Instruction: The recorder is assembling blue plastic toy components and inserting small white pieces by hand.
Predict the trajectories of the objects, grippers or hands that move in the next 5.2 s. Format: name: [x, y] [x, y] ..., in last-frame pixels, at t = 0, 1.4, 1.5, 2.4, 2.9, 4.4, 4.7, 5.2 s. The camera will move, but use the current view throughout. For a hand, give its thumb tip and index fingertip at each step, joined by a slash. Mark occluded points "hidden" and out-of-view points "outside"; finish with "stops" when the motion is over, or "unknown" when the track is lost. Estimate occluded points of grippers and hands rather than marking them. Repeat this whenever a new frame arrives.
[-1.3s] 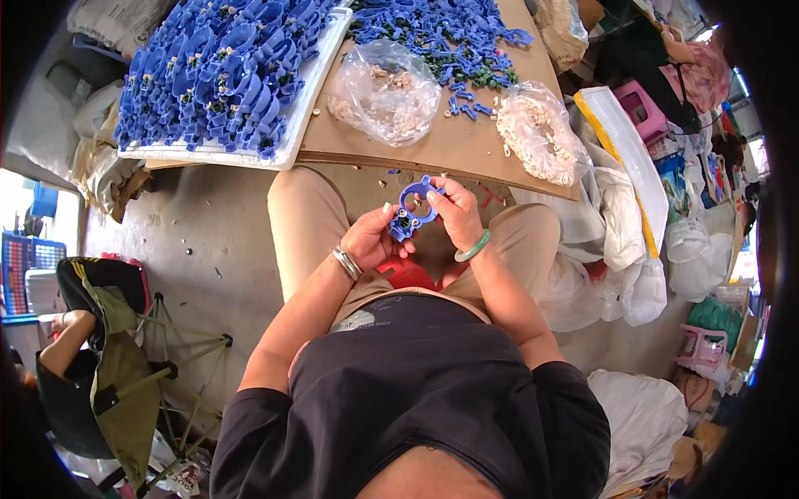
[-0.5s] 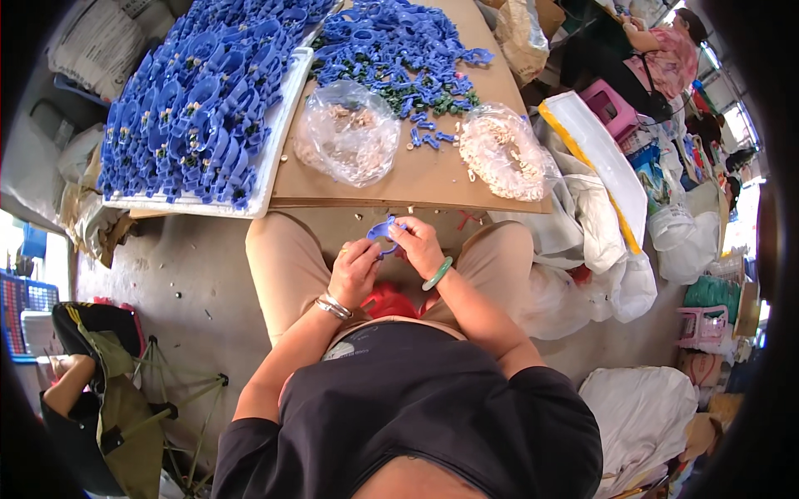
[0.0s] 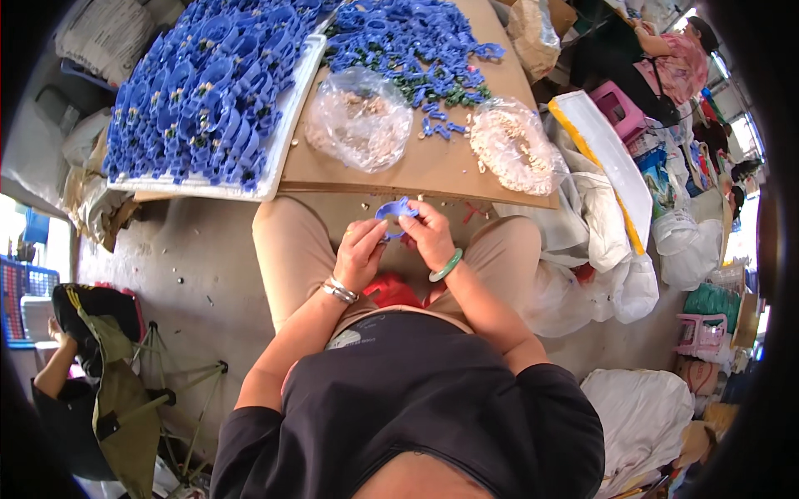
blue ring-shaped toy shell: [395, 217] [387, 220] [387, 220] [391, 222] [387, 228] [376, 221] [379, 227] [381, 232]
left hand: [383, 246]/[386, 227] [374, 243]/[377, 232] [373, 243]/[377, 233] [378, 247]/[383, 238] [377, 249]/[377, 239] [363, 232]/[370, 228] [367, 236]/[374, 232] [372, 241]/[373, 238]
right hand: [403, 218]/[401, 208] [400, 220]/[401, 205] [400, 220]/[401, 205] [401, 224]/[401, 210] [401, 219]/[402, 215] [395, 225]/[388, 222] [394, 230]/[388, 229] [389, 241]/[385, 233]

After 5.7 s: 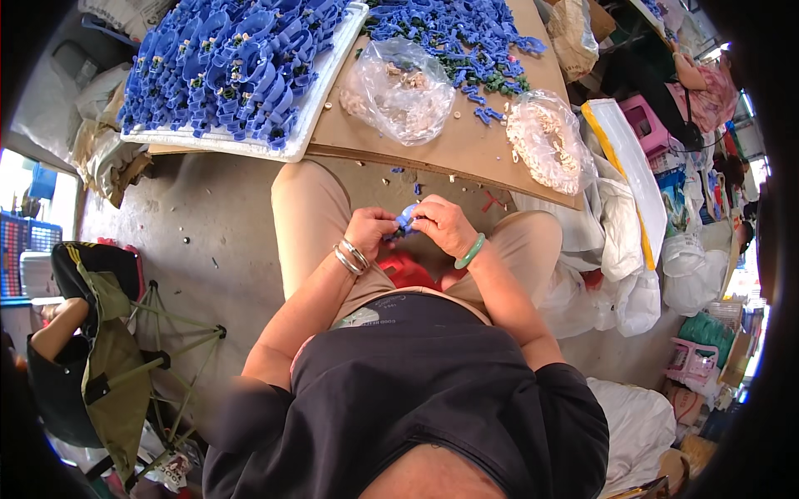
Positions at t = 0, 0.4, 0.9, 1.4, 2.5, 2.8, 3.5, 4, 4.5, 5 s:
blue ring-shaped toy shell: [406, 221] [404, 217] [404, 221] [408, 207] [402, 190] [401, 192] [406, 194] [403, 189] [412, 192] [418, 202]
small blue plastic lever: hidden hidden [484, 115] [484, 115] [419, 203] [419, 202] [418, 207] [415, 200] hidden hidden
left hand: [396, 224]/[399, 222] [395, 221]/[397, 218] [395, 220]/[398, 219] [389, 211]/[394, 209] [386, 201]/[394, 197] [385, 204]/[388, 198] [388, 206]/[390, 200] [385, 203]/[388, 199] [391, 206]/[395, 201] [399, 214]/[409, 211]
right hand: [416, 226]/[414, 216] [412, 226]/[412, 213] [410, 223]/[412, 210] [472, 140]/[475, 130] [421, 209]/[421, 194] [423, 206]/[424, 192] [424, 210]/[426, 198] [416, 208]/[433, 176] [408, 206]/[430, 170] [411, 210]/[434, 180]

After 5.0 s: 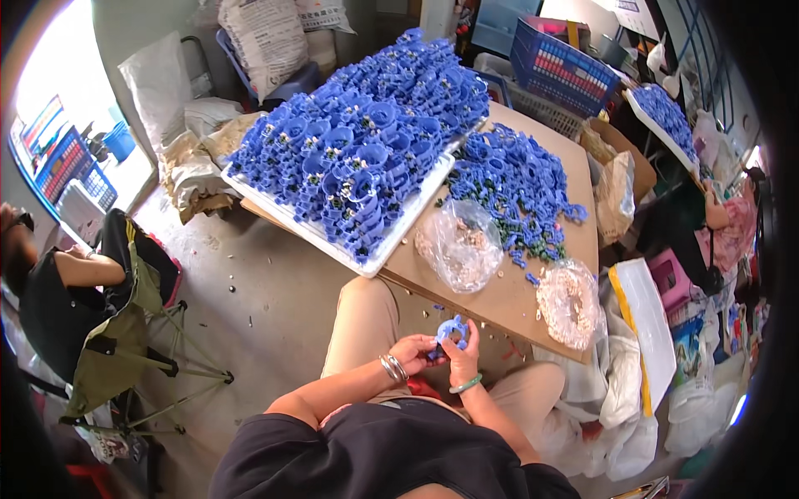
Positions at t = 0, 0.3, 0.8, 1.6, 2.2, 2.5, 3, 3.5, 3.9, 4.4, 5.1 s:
blue ring-shaped toy shell: [451, 336] [430, 284] [298, 103] [292, 118] [305, 116] stops
bunch of blue toy shells: hidden hidden hidden hidden hidden hidden hidden hidden hidden [542, 163] [525, 155]
left hand: [432, 342]/[441, 341] [412, 297]/[420, 297] [301, 113]/[294, 112] [296, 132]/[290, 124] [304, 134]/[302, 122] [300, 135]/[303, 123] [360, 250]/[362, 240] [427, 360]/[428, 355] [425, 358]/[425, 352] [435, 375]/[432, 374] [490, 377]/[506, 359]
right hand: [444, 341]/[468, 321] [469, 333]/[475, 320] [451, 350]/[454, 339] [452, 351]/[453, 342] [444, 358]/[445, 347] [442, 360]/[442, 350] [443, 349]/[442, 341] [514, 229]/[517, 220] [490, 205]/[494, 193] [524, 190]/[537, 170] [525, 172]/[539, 150]

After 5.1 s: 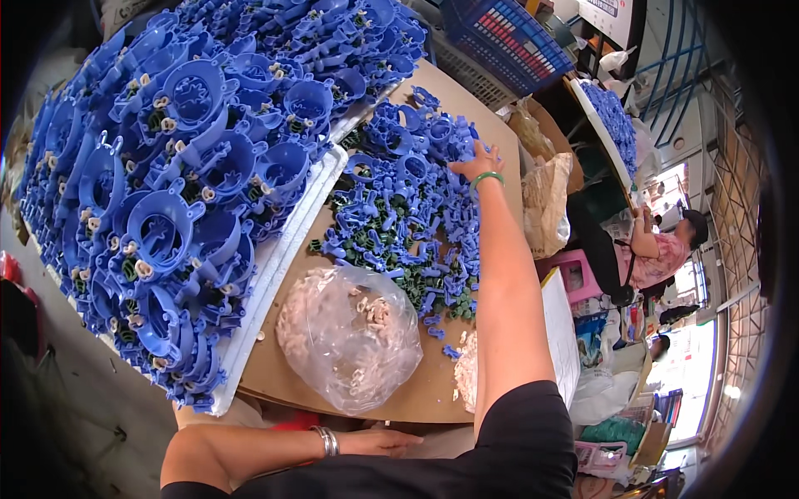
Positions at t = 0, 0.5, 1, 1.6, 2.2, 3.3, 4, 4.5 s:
blue ring-shaped toy shell: hidden hidden hidden hidden hidden hidden [485, 172] [499, 233]
bunch of blue toy shells: [461, 147] [481, 172] [456, 299] stops
bunch of blue toy shells: [402, 130] [402, 130] [402, 130] [389, 115] [399, 119] [426, 229] stops
left hand: [399, 446]/[418, 434] [413, 442]/[435, 396] [415, 397]/[430, 368] [415, 384]/[434, 365] [421, 391]/[437, 372] [415, 382]/[427, 365] [415, 381]/[426, 364] [415, 402]/[436, 376]
right hand: [455, 170]/[480, 141] [465, 211]/[478, 194] [448, 225]/[460, 197] [375, 119]/[406, 101] [387, 129]/[399, 112] [465, 148]/[488, 138] [480, 176]/[490, 179] [497, 225]/[497, 232]

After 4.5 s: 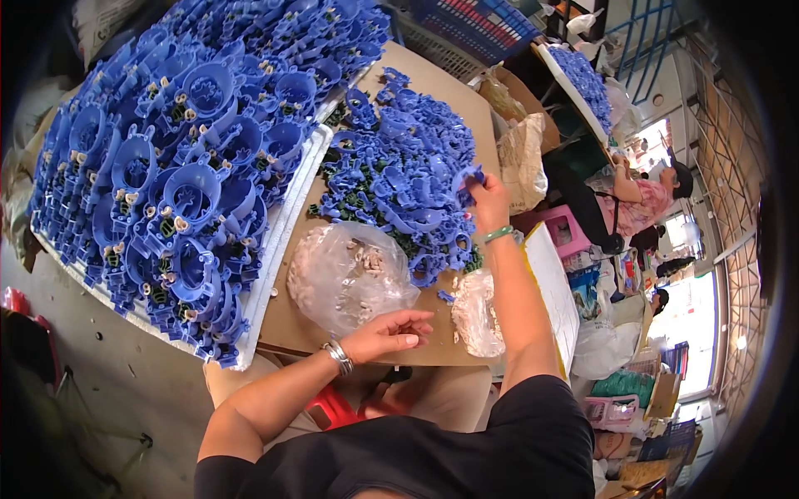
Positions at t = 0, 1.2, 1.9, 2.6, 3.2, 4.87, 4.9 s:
blue ring-shaped toy shell: [469, 183] [375, 373] [362, 390] [348, 380] [388, 365] [385, 408] [385, 407]
left hand: [415, 340]/[430, 315] [376, 393]/[378, 362] [349, 401]/[362, 380] [332, 392]/[348, 372] [368, 376]/[389, 351] [380, 385]/[388, 399] [380, 386]/[387, 400]
right hand: [467, 176]/[468, 183] [392, 372]/[389, 360] [406, 246]/[405, 243] [403, 235]/[402, 232] [444, 318]/[444, 307] [399, 420]/[402, 420] [398, 419]/[401, 420]

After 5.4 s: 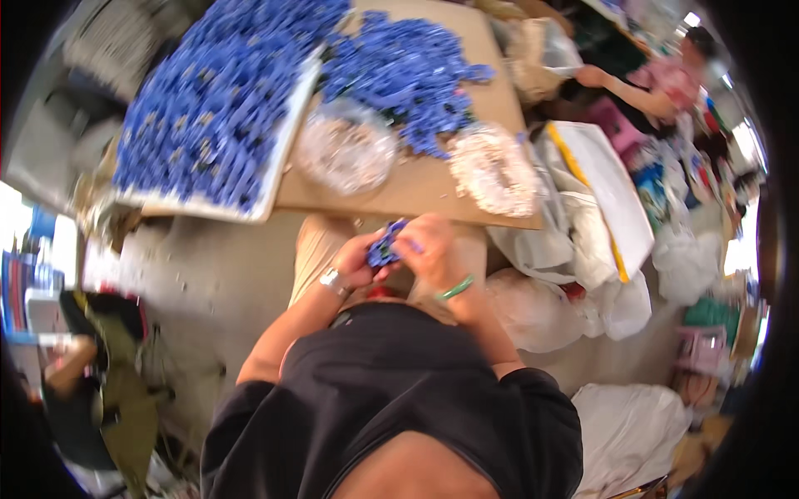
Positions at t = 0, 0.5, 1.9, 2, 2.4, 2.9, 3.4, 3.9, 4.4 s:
left hand: [378, 229]/[397, 241] [378, 239]/[388, 251] [375, 237]/[389, 245] [369, 236]/[385, 243] [364, 235]/[382, 236] [360, 242]/[380, 241] [369, 242]/[387, 240] [359, 242]/[377, 240] [361, 243]/[379, 241]
right hand: [399, 244]/[404, 239] [388, 255]/[395, 258] [387, 250]/[394, 248] [383, 251]/[389, 248] [399, 194]/[411, 161] [400, 155]/[396, 146] [410, 201]/[407, 198] [492, 170]/[493, 157] [574, 196]/[571, 196]

